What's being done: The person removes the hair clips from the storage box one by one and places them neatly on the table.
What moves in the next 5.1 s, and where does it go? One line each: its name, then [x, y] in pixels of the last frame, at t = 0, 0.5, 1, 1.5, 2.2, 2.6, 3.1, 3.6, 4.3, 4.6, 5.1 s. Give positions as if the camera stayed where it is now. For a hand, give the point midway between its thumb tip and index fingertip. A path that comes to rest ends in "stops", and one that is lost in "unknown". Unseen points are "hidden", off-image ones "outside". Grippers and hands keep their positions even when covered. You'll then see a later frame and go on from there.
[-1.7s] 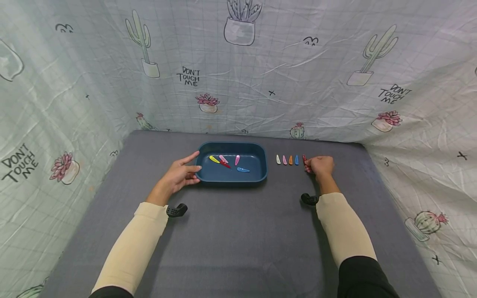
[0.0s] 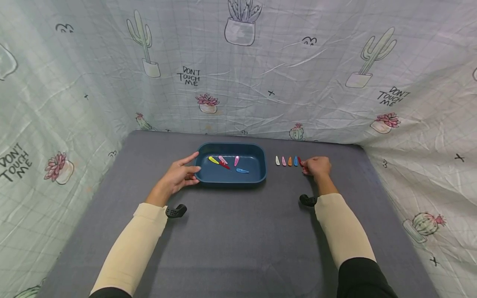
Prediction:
right hand: [303, 163] [302, 164] [304, 164] [304, 160] [292, 159] [283, 160] [273, 161] [259, 160] [243, 161] [238, 163] [235, 163]

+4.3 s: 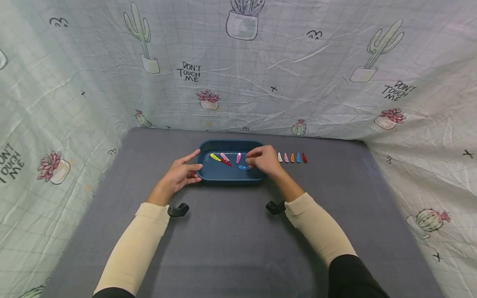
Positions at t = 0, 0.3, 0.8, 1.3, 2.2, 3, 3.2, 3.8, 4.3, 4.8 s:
right hand: [245, 159] [240, 161] [237, 161] [236, 162] [234, 162] [237, 156] [237, 157] [239, 161] [240, 160] [244, 158]

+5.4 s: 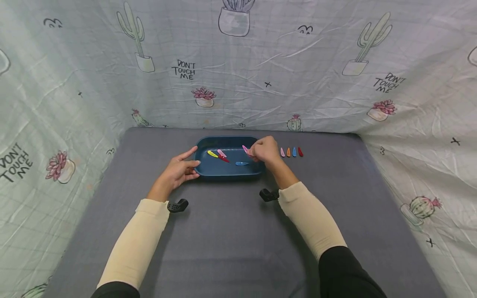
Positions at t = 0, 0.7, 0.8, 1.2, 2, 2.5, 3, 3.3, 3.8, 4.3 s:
pink hair clip: [246, 149] [257, 150] [258, 150] [264, 151] [271, 149] [274, 148] [277, 151] [278, 152] [277, 155] [276, 157]
right hand: [249, 152] [259, 152] [260, 153] [266, 153] [272, 153] [276, 153] [280, 156] [281, 158] [277, 160] [277, 161]

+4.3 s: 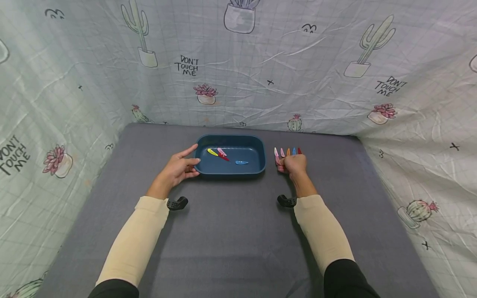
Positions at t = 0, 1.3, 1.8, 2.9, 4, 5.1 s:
right hand: [278, 161] [277, 163] [280, 161] [241, 155] [242, 156] [237, 161]

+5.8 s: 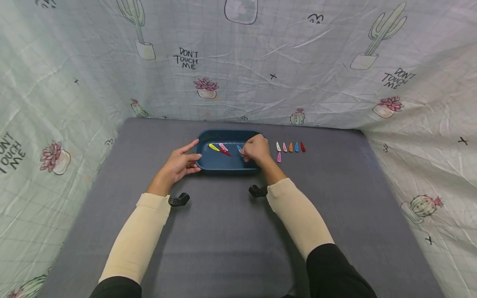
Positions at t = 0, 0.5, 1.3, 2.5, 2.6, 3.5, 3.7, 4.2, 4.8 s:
light blue hair clip: [241, 150] [246, 145] [257, 143] [272, 141] [273, 142] [280, 146] [281, 148] [283, 150] [284, 153]
right hand: [241, 151] [247, 147] [257, 145] [272, 144] [273, 144] [280, 148] [281, 150] [283, 152] [285, 155]

